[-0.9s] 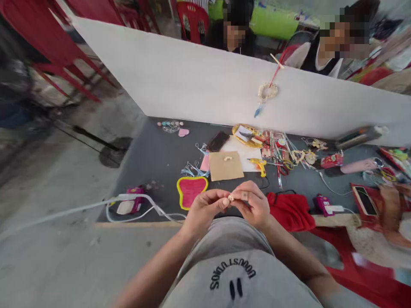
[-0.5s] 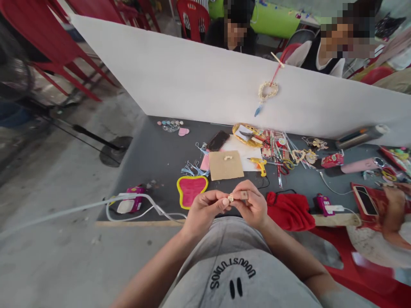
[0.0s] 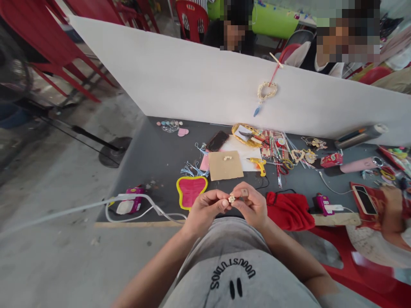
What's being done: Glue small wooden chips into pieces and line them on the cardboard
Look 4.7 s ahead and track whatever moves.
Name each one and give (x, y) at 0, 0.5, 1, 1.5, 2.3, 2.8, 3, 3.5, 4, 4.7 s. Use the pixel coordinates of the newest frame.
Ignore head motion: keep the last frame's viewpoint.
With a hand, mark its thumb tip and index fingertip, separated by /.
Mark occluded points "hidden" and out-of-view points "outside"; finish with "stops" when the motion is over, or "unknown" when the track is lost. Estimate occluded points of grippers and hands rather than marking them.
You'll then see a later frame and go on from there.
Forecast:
small wooden chip cluster: (232, 199) (233, 197) (233, 195) (233, 194) (233, 193) (233, 192) (233, 194) (233, 194) (235, 191) (233, 176)
left hand: (229, 202)/(229, 202) (232, 198)/(232, 200) (234, 195)/(232, 199) (234, 195)/(234, 198) (233, 197)/(232, 195) (232, 192)/(230, 197) (233, 193)/(231, 198) (234, 191)/(231, 198) (235, 190)/(233, 194) (231, 174)/(233, 181)
right hand: (232, 203)/(231, 197) (233, 200)/(232, 197) (234, 199)/(232, 193) (235, 196)/(231, 194) (235, 196)/(232, 193) (234, 197)/(233, 187) (235, 196)/(231, 192) (234, 196)/(233, 193) (234, 194)/(234, 191) (232, 179)/(231, 176)

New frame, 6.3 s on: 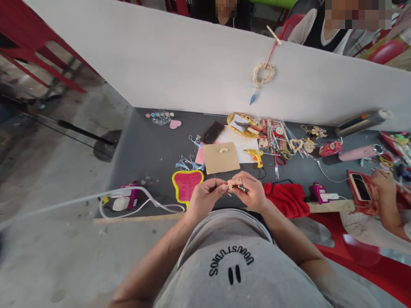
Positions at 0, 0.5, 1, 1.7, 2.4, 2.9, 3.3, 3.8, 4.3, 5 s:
small wooden chip cluster: (230, 186) (229, 186) (227, 184) (225, 184) (224, 188) (226, 195) (229, 192) (227, 191) (228, 189) (229, 189)
left hand: (229, 186)/(229, 189) (228, 187)/(227, 190) (228, 186)/(229, 189) (226, 189)/(225, 193) (226, 193)/(222, 195) (229, 198)/(223, 200) (231, 199)/(229, 196) (229, 195)/(226, 197) (229, 193)/(228, 194) (229, 191)/(229, 191)
right hand: (229, 190)/(227, 185) (227, 190)/(226, 186) (226, 189)/(225, 183) (226, 190)/(222, 184) (226, 194)/(220, 189) (224, 201)/(221, 194) (229, 196)/(227, 192) (228, 195)/(225, 190) (229, 193)/(225, 189) (229, 191)/(227, 188)

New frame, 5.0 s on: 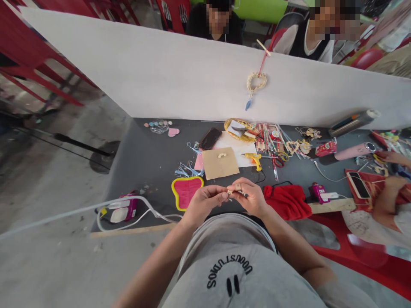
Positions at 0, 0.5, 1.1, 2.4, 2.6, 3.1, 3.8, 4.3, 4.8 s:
small wooden chip cluster: (230, 192) (228, 192) (229, 191) (227, 193) (226, 192) (227, 193) (225, 187) (223, 183) (222, 183)
left hand: (229, 194)/(229, 194) (229, 194)/(224, 198) (228, 192)/(227, 192) (228, 192)/(226, 195) (226, 192)/(225, 196) (227, 193)/(226, 196) (226, 188)/(225, 190) (224, 184)/(225, 185) (222, 185)/(223, 187)
right hand: (229, 194)/(227, 191) (228, 194)/(225, 192) (228, 192)/(227, 190) (228, 194)/(224, 191) (226, 196)/(224, 191) (228, 196)/(222, 189) (226, 191)/(222, 185) (226, 186)/(222, 181) (225, 187)/(219, 182)

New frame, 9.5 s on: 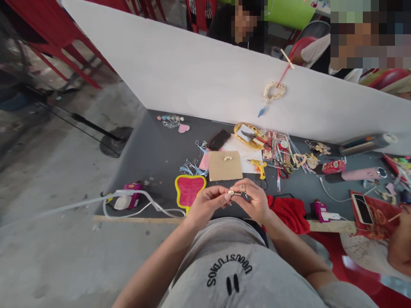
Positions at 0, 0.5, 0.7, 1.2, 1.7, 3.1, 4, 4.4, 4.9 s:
left hand: (231, 194)/(231, 197) (231, 195)/(229, 202) (230, 196)/(228, 205) (232, 197)/(226, 209) (229, 194)/(228, 206) (231, 197)/(233, 198) (229, 196)/(230, 190) stops
right hand: (232, 197)/(230, 191) (231, 198)/(230, 195) (233, 200)/(230, 197) (230, 203)/(229, 200) (233, 200)/(229, 198) (233, 199)/(229, 192) (232, 198)/(231, 196) (246, 189)/(243, 185) (279, 180)/(277, 177)

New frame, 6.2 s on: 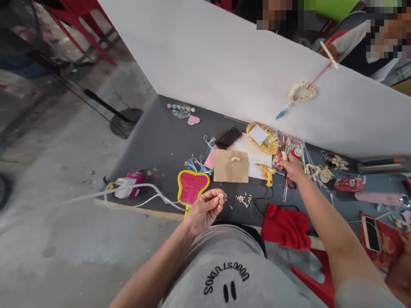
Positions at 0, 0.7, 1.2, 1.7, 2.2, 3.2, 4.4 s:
small wooden chip cluster: (221, 196) (224, 206) (226, 212) (227, 216) (228, 216) (221, 208) (225, 214)
metal pruning shears: (283, 148) (248, 212) (249, 215) (250, 219) (251, 219) (253, 215) (248, 214)
left hand: (221, 199)/(220, 193) (223, 210)/(223, 202) (225, 215)/(225, 207) (227, 220)/(226, 212) (227, 217)/(227, 211) (219, 212)/(218, 203) (226, 218)/(224, 209)
right hand: (278, 162)/(277, 159) (266, 226)/(255, 213) (267, 223)/(257, 214) (263, 221)/(259, 203) (265, 218)/(258, 205) (251, 234)/(250, 218) (264, 217)/(261, 214)

